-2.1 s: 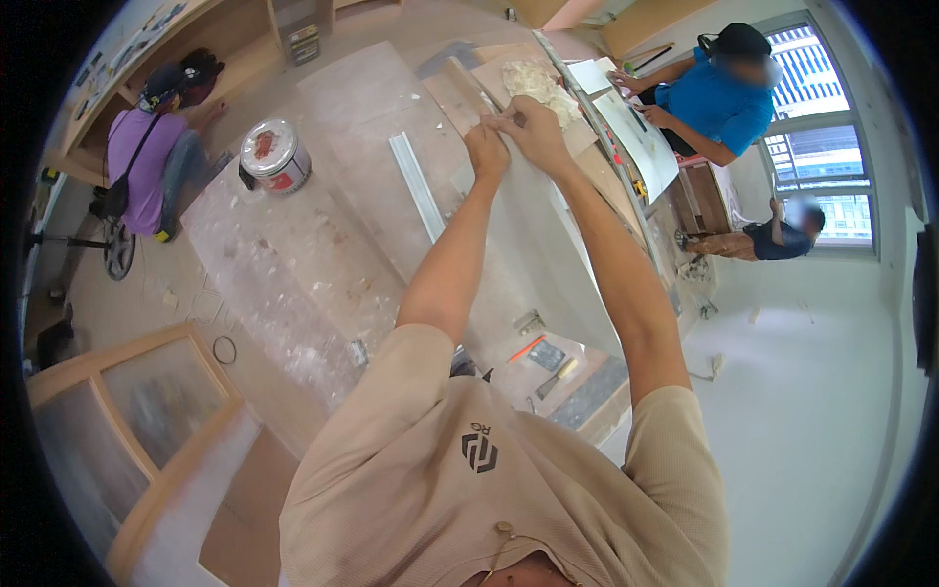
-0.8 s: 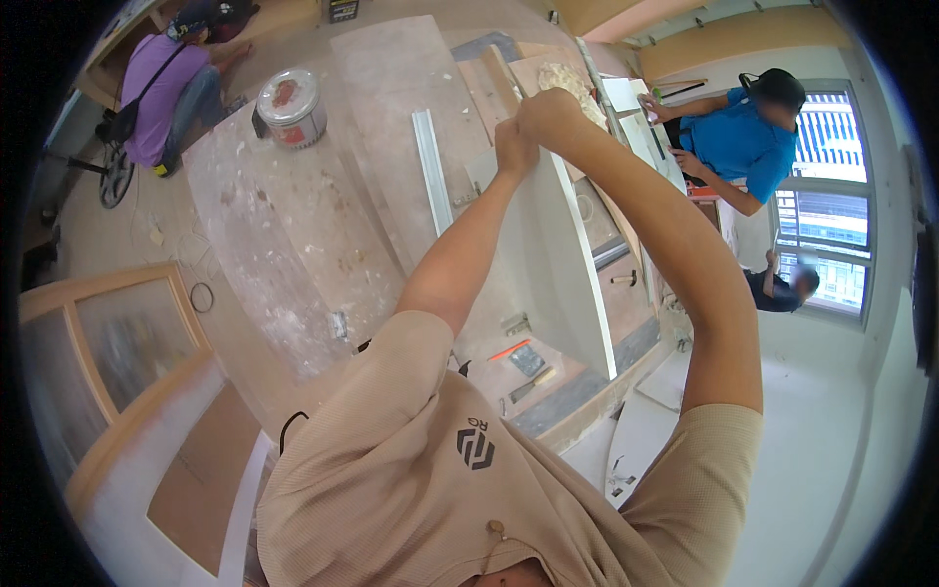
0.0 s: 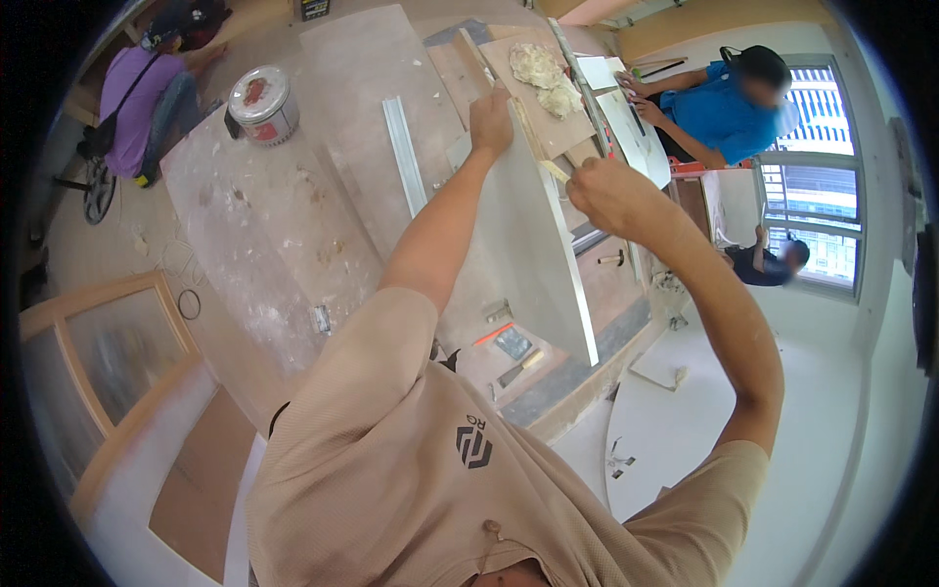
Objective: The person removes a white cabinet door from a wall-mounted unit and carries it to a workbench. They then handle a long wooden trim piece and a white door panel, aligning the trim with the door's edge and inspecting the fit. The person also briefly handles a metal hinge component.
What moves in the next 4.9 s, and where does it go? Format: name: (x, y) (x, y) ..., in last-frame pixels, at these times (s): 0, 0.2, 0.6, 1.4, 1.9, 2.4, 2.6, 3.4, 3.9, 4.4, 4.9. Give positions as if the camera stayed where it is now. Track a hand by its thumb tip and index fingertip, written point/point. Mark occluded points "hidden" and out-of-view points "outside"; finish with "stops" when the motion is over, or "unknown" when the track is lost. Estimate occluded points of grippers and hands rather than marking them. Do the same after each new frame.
white cabinet door panel with hinges: (519, 220) (517, 226) (512, 230) (505, 276) (506, 270) (485, 282) (493, 279) (516, 284) (515, 292) (532, 285) (540, 277)
white edge banding strip: (562, 220) (564, 215) (614, 302) (638, 331) (587, 301) (563, 276) (583, 263) (623, 438) (632, 451) (667, 570) (517, 340)
left hand: (508, 89)/(510, 100) (503, 88)/(513, 103) (496, 87)/(497, 87) (527, 268)/(560, 253) (542, 272)/(559, 245) (537, 285)/(549, 262) (538, 296)/(556, 268) (547, 287)/(561, 256) (543, 286)/(551, 253) (549, 279)/(567, 248) (551, 276)/(567, 246)
right hand: (588, 202)/(590, 199) (613, 239)/(614, 236) (672, 417)/(675, 410) (675, 381)/(687, 383) (565, 272)/(582, 247) (578, 279)/(555, 295) (585, 282)/(561, 301) (670, 461)/(637, 471) (674, 467)/(642, 477) (675, 569)/(671, 555) (525, 339)/(525, 335)

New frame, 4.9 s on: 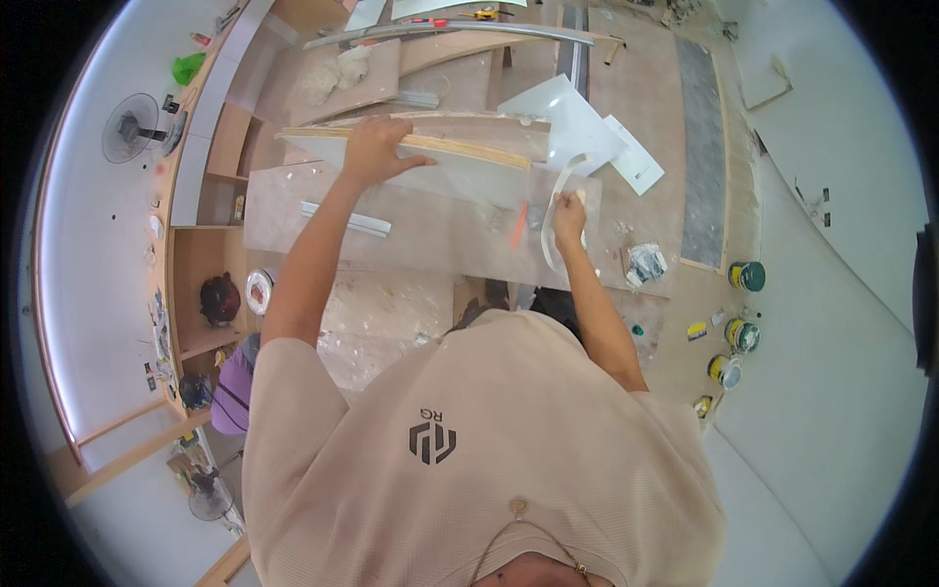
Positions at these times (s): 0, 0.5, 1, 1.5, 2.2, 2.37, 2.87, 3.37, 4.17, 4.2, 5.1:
white cabinet door panel with hinges: (425, 173) (428, 165) (429, 170) (409, 179) (402, 191) (405, 190) (410, 194) (406, 196) (416, 204) (416, 204) (417, 196)
white edge banding strip: (555, 205) (555, 239) stops
left hand: (428, 163)/(406, 136) (434, 158)/(412, 130) (435, 160)/(412, 134) (431, 170)/(407, 147) stops
right hand: (556, 197)/(559, 194) (529, 156)/(530, 143) (526, 153)/(531, 151) (529, 175)/(527, 167) (536, 193)/(522, 177) (531, 183)/(523, 173) (526, 178)/(523, 175) (532, 174)/(525, 171) (527, 183)/(526, 178) (528, 184)/(526, 179) (544, 172)/(539, 157)

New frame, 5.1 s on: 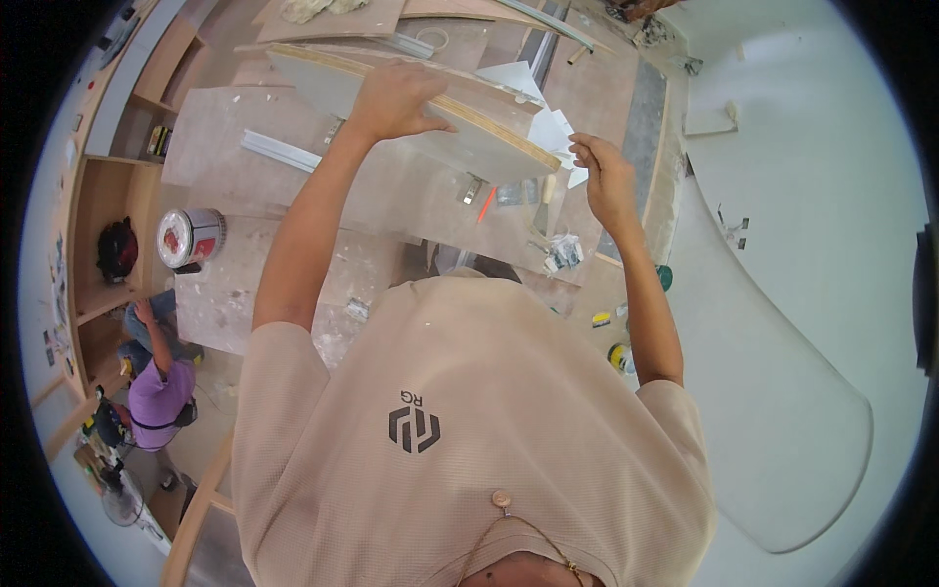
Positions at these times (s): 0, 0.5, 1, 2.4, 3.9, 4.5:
white cabinet door panel with hinges: (428, 144) (428, 139) (444, 132) (428, 83) (424, 198) (418, 194)
white edge banding strip: hidden hidden hidden (452, 0) (471, 169) (472, 171)
left hand: (449, 124)/(430, 94) (439, 117)/(440, 86) (428, 114)/(429, 86) (306, 103)/(303, 83) (297, 134)/(313, 124) (303, 130)/(320, 121)
right hand: (577, 158)/(573, 143) (522, 174)/(531, 151) (531, 166)/(537, 149) (553, 133)/(568, 118) (372, 155)/(382, 115) (343, 121)/(346, 113)

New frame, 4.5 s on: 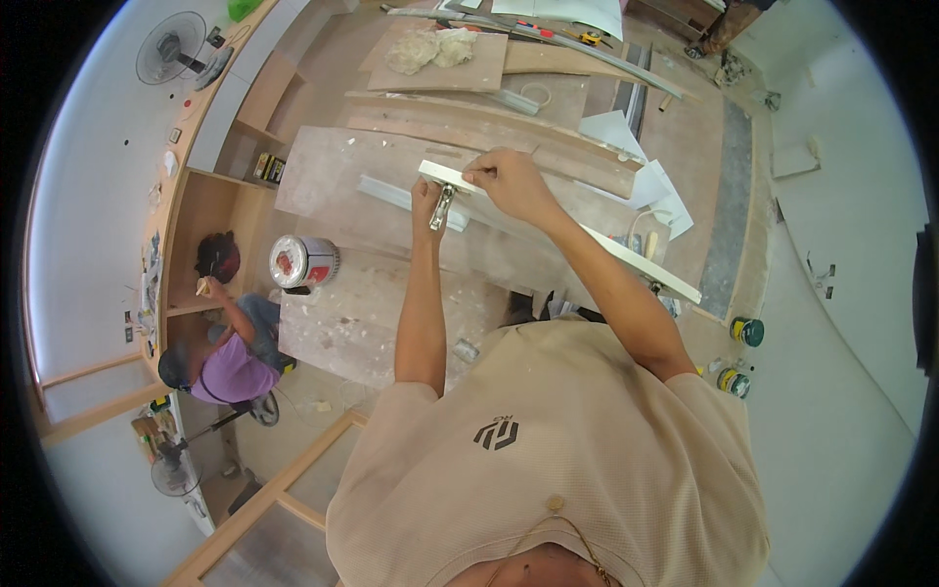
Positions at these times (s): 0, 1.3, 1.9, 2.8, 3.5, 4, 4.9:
white cabinet door panel with hinges: (536, 249) (584, 255) (566, 247) (586, 246) (594, 248) (589, 248) (602, 248)
white edge banding strip: (584, 230) (593, 241) (586, 231) (597, 233) (593, 258) (584, 266) (598, 257)
left hand: (427, 181)/(441, 173) (470, 159)/(472, 132) (586, 242)/(590, 219) (593, 238)/(596, 215) (570, 249)/(582, 228) (548, 252)/(575, 231) (570, 250)/(579, 227)
right hand: (469, 179)/(470, 170) (677, 311)/(681, 307) (686, 306)/(689, 305) (687, 307)/(690, 304) (680, 322)/(684, 319) (677, 322)/(677, 322) (681, 319)/(685, 316)

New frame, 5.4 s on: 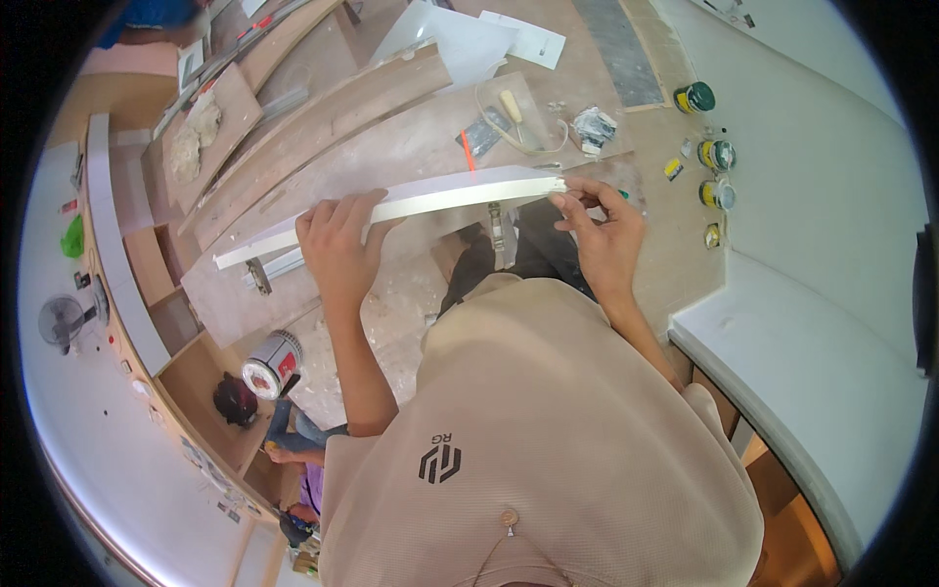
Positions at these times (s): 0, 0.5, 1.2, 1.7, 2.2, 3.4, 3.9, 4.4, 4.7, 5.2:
white cabinet door panel with hinges: (403, 201) (418, 196) (407, 195) (379, 203) (376, 211) (370, 208) (372, 200) (371, 204) (369, 211) (364, 213)
white edge banding strip: (403, 207) (415, 210) (405, 217) (397, 217) (399, 214) (411, 195) (341, 205) (337, 196) (384, 174) (353, 198)
left hand: (386, 220)/(379, 195) (387, 225)/(381, 199) (392, 227)/(381, 203) (401, 223)/(389, 203) (402, 218)/(388, 201) (408, 214)/(393, 191) (413, 215)/(398, 193) (412, 206)/(395, 187) (464, 199)/(436, 184) (484, 184)/(451, 175)
right hand: (560, 199)/(568, 182) (553, 196)/(562, 193) (559, 193)/(566, 201) (567, 188)/(570, 195) (567, 184)/(572, 189) (558, 172)/(584, 176) (569, 176)/(600, 183) (564, 168)/(596, 180) (569, 166)/(598, 180) (522, 168)/(565, 188)

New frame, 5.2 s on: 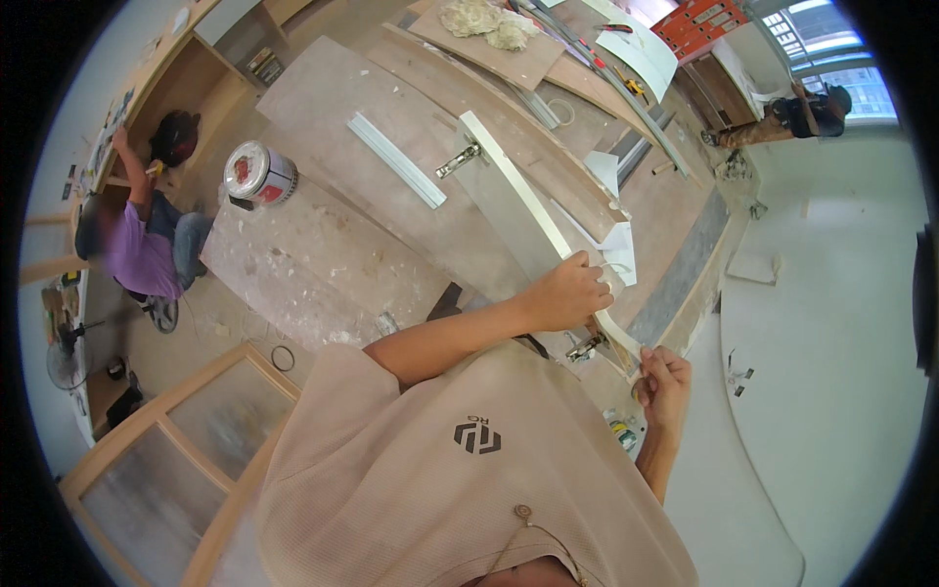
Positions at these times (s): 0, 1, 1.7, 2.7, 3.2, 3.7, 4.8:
white cabinet door panel with hinges: (525, 242) (513, 249) (516, 268) (505, 234) (506, 239) (490, 239) (502, 244)
white edge banding strip: (555, 238) (540, 147) (536, 88) outside (163, 199) (337, 227) (409, 275)
left hand: (596, 324)/(593, 301) (526, 168)/(529, 169) outside unknown
right hand: (642, 348)/(645, 376) (578, 311)/(592, 299) (559, 301)/(577, 291) (508, 228)/(497, 189) (497, 222)/(500, 184) (507, 234)/(511, 197) (639, 315)/(646, 296)

